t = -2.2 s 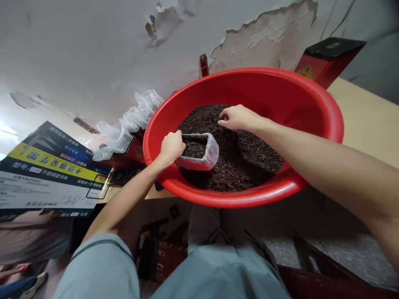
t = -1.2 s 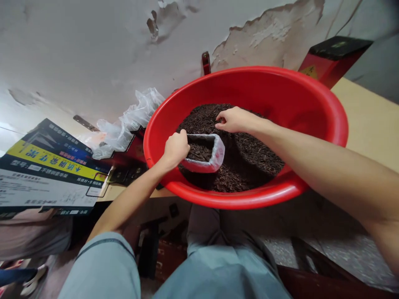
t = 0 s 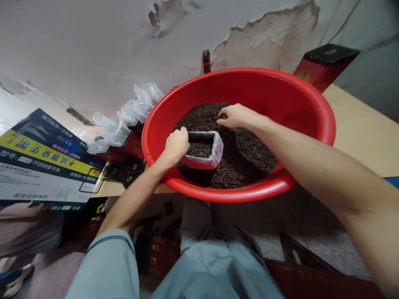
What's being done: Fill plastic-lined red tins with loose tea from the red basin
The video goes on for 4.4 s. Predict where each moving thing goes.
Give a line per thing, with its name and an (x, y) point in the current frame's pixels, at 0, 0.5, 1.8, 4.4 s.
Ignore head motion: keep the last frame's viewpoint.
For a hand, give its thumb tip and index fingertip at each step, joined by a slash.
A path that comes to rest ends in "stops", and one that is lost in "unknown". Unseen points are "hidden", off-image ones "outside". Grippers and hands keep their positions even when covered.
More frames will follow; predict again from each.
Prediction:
red rectangular tea tin: (202, 153) (186, 155) (175, 158) (196, 152)
translucent plastic liner bag: (204, 147) (184, 149) (172, 153) (194, 146)
left hand: (181, 142)/(183, 139) (171, 133)/(178, 133) (169, 136)/(172, 132) (187, 135)/(185, 137)
right hand: (217, 123)/(217, 119) (227, 115)/(226, 111) (202, 124)/(208, 110) (182, 125)/(181, 125)

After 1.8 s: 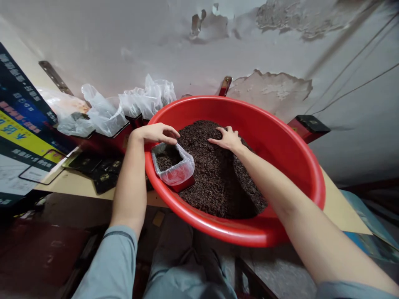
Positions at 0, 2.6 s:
red rectangular tea tin: (175, 169) (193, 166)
translucent plastic liner bag: (173, 162) (193, 160)
left hand: (177, 143)/(180, 139) (191, 146)/(187, 147)
right hand: (208, 140)/(215, 129) (205, 139)/(201, 139)

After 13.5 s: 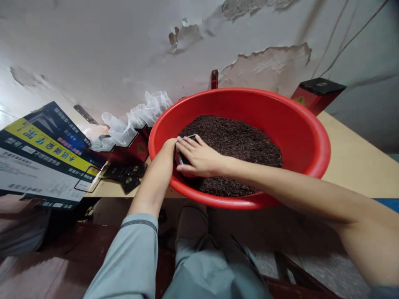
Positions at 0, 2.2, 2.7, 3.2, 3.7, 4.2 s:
right hand: (175, 172)/(174, 147) (185, 132)/(184, 122) (194, 139)/(196, 135) unknown

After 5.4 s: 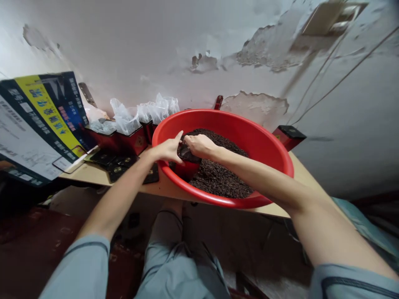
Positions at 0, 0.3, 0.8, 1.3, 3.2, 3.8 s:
red rectangular tea tin: (188, 162) (184, 158) (195, 160) (204, 179) (197, 163) (190, 165)
translucent plastic liner bag: (188, 150) (188, 146) (191, 149) (203, 174) (200, 147) (186, 154)
left hand: (185, 165)/(186, 133) (186, 156)/(190, 140) (187, 164)/(194, 140) (208, 145)/(229, 133) (203, 165)/(199, 132) (185, 169)/(188, 147)
right hand: (187, 144)/(186, 143) (190, 143)/(186, 136) (193, 142)/(189, 137) (202, 162)/(203, 168) (195, 134)/(189, 129) (185, 150)/(182, 148)

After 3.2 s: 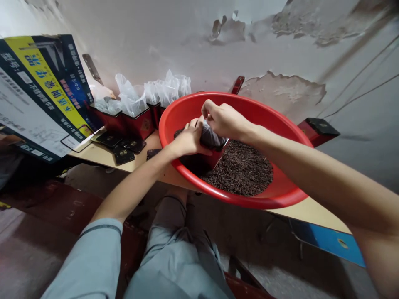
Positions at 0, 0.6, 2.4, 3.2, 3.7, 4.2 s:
red rectangular tea tin: (206, 153) (198, 154) (239, 134) (241, 134) (243, 132) (239, 132)
translucent plastic liner bag: (210, 135) (194, 142) (239, 131) hidden hidden hidden
black tin lid: (123, 156) (123, 156) (129, 153) (248, 126) (249, 123) (244, 122)
left hand: (212, 155)/(211, 118) (191, 159)/(197, 134) (148, 155)/(138, 148) (225, 139)/(247, 125) (231, 140)/(247, 122) (238, 137)/(242, 112)
right hand: (207, 119)/(200, 114) (193, 138)/(190, 135) (241, 148)/(240, 131) (240, 144)/(240, 131) (248, 138)/(256, 109) (243, 138)/(248, 113)

